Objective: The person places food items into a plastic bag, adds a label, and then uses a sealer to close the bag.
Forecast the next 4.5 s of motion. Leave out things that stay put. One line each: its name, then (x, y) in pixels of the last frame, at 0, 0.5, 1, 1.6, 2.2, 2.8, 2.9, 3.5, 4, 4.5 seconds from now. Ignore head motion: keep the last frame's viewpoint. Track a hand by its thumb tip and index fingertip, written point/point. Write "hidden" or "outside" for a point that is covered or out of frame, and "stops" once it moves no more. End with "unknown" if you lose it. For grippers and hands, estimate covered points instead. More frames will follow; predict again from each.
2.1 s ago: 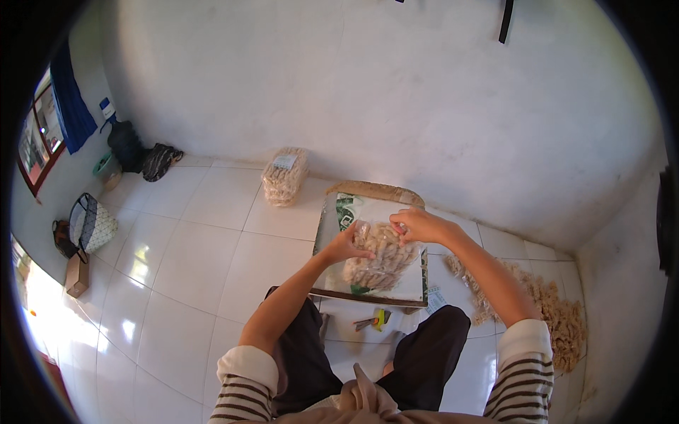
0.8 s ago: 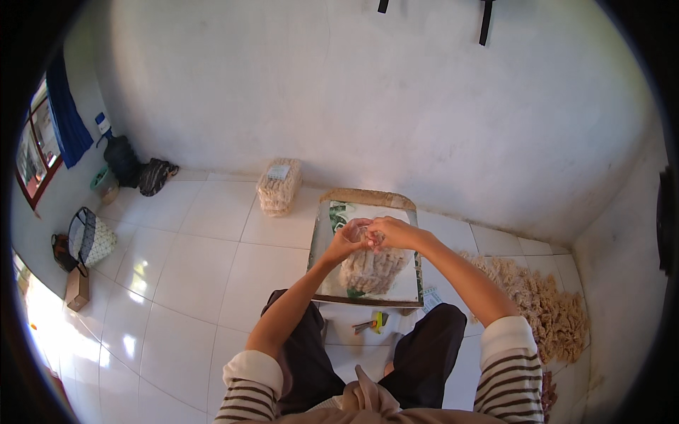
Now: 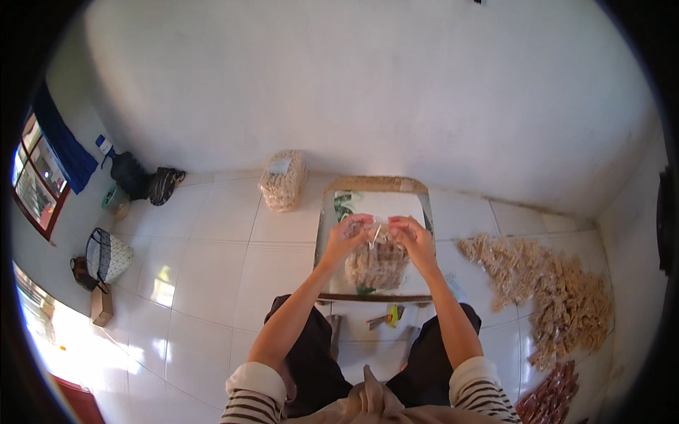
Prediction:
clear plastic bag of snack sticks: (377, 259) (375, 252) (379, 251) (377, 241) (373, 242) (372, 242) (372, 242) (371, 253) (375, 244) (378, 238)
left hand: (368, 230)/(366, 219) (375, 216)/(369, 208) (379, 216)/(379, 216) (373, 213)/(372, 213) (373, 210)/(372, 210) (374, 214)/(372, 209) (376, 215)/(372, 204) (369, 221)/(370, 218) stops
right hand: (392, 230)/(390, 223) (403, 215)/(403, 215) (393, 214)/(400, 204) (386, 216)/(386, 215) (386, 214)/(387, 214) (386, 214)/(386, 216) (386, 214)/(387, 216) (377, 222)/(380, 216) (379, 225)/(388, 213) (389, 229)/(396, 219)

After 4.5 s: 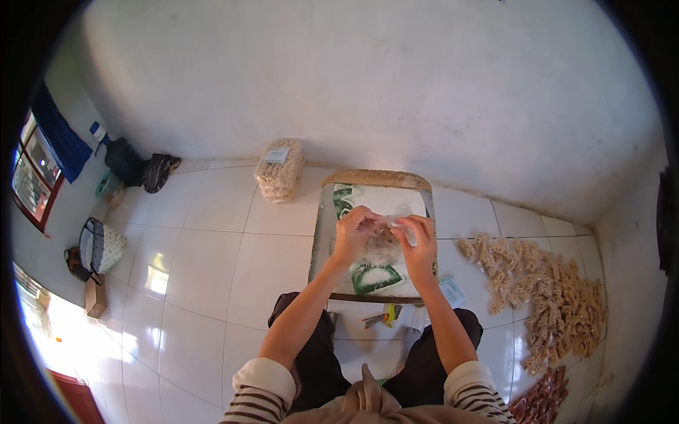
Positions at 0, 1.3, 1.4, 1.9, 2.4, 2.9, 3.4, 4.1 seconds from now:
clear plastic bag of snack sticks: (382, 241) (396, 246) (395, 245) (394, 249) (396, 252) (400, 246) stops
left hand: (378, 221)/(376, 217) (385, 244)/(384, 237) (385, 242)/(384, 236) (390, 253)/(388, 239) (388, 252)/(389, 245) (390, 246)/(391, 240) (395, 252)/(392, 239) (392, 247)/(393, 240)
right hand: (394, 231)/(401, 221) (401, 247)/(413, 228) (402, 251)/(411, 236) (401, 250)/(398, 243) (400, 251)/(410, 242) (411, 250)/(426, 226) (406, 248)/(401, 243) (402, 248)/(421, 219)

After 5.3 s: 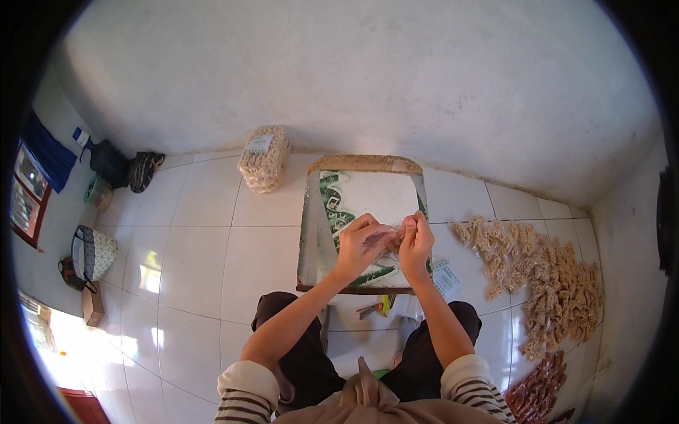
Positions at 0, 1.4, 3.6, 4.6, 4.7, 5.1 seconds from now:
clear plastic bag of snack sticks: (392, 241) (379, 238) (370, 239) stops
left hand: (387, 236)/(389, 227) (373, 222)/(374, 216) (358, 228)/(357, 221) (359, 224)/(349, 210) (362, 226)/(356, 220) (372, 230)/(364, 219)
right hand: (407, 216)/(404, 224) (380, 226)/(383, 209) (383, 228)/(376, 216) (375, 228)/(375, 222) stops

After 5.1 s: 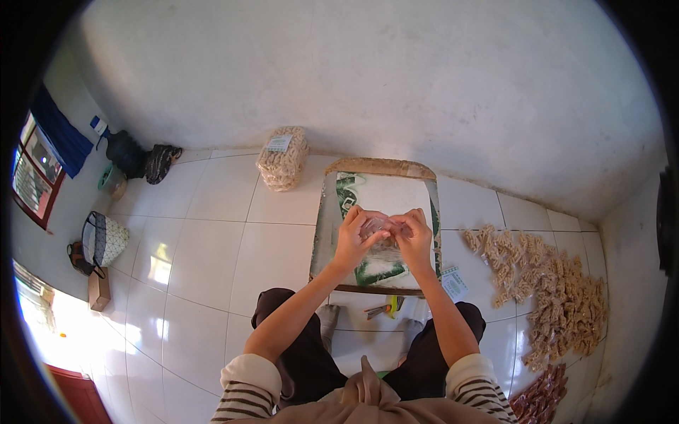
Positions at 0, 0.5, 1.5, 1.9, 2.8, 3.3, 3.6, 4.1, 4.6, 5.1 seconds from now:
clear plastic bag of snack sticks: (382, 238) (388, 237) (399, 235) (399, 236) (399, 236) (400, 234) stops
left hand: (387, 229)/(379, 218) (393, 231)/(388, 218) (398, 224)/(399, 210) (395, 224)/(398, 214) (398, 221)/(398, 211) stops
right hand: (391, 227)/(393, 218) (392, 217)/(400, 222) (416, 217)/(414, 213) (412, 220)/(407, 212) (406, 223)/(401, 216) (415, 214)/(423, 200) (418, 211)/(415, 216) (419, 208)/(413, 220) (422, 207)/(413, 218) (422, 225)/(426, 216)

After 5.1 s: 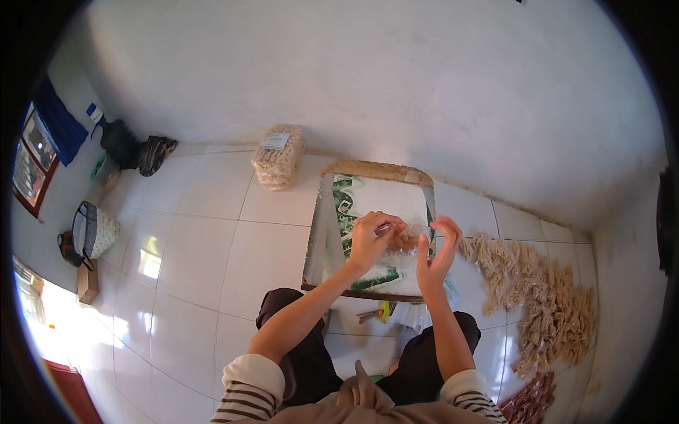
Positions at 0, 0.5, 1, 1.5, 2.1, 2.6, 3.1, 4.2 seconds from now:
left hand: (397, 226)/(397, 222) (399, 224)/(399, 220) (403, 226)/(402, 220) (401, 229)/(403, 221) (410, 233)/(408, 229) (397, 217)/(395, 215) (405, 220)/(403, 217) (405, 226)/(403, 210)
right hand: (421, 232)/(426, 224) (406, 241)/(415, 217) (414, 228)/(417, 218) (419, 224)/(415, 218) (423, 221)/(422, 222) (411, 234)/(417, 220) (411, 232)/(413, 211) (407, 233)/(405, 223)

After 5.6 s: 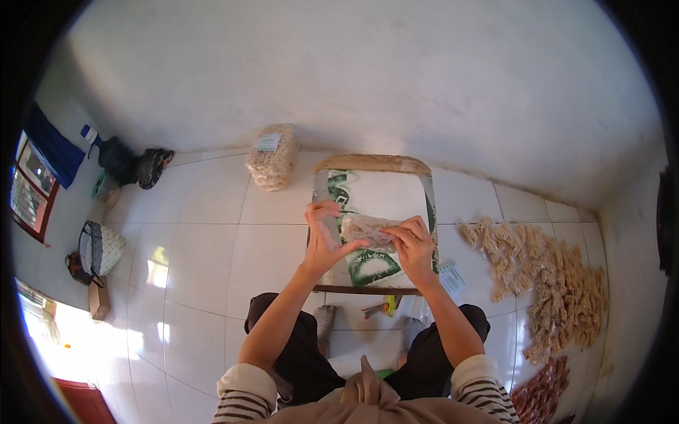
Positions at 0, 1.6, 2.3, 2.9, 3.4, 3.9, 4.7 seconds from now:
clear plastic bag of snack sticks: (371, 232) (372, 226) (374, 235) (372, 235) (377, 229) (381, 232) (385, 236)
left hand: (370, 235)/(345, 209) (381, 250)/(363, 219) (366, 224)/(370, 211) (363, 223)/(368, 221) (377, 246)/(370, 214) (377, 229)/(377, 209) (382, 220)/(370, 208)
right hand: (395, 237)/(387, 228) (390, 227)/(378, 219) (390, 236)/(378, 229) (388, 236)/(375, 229) (393, 228)/(382, 220) (396, 225)/(403, 210) (398, 227)/(393, 217)

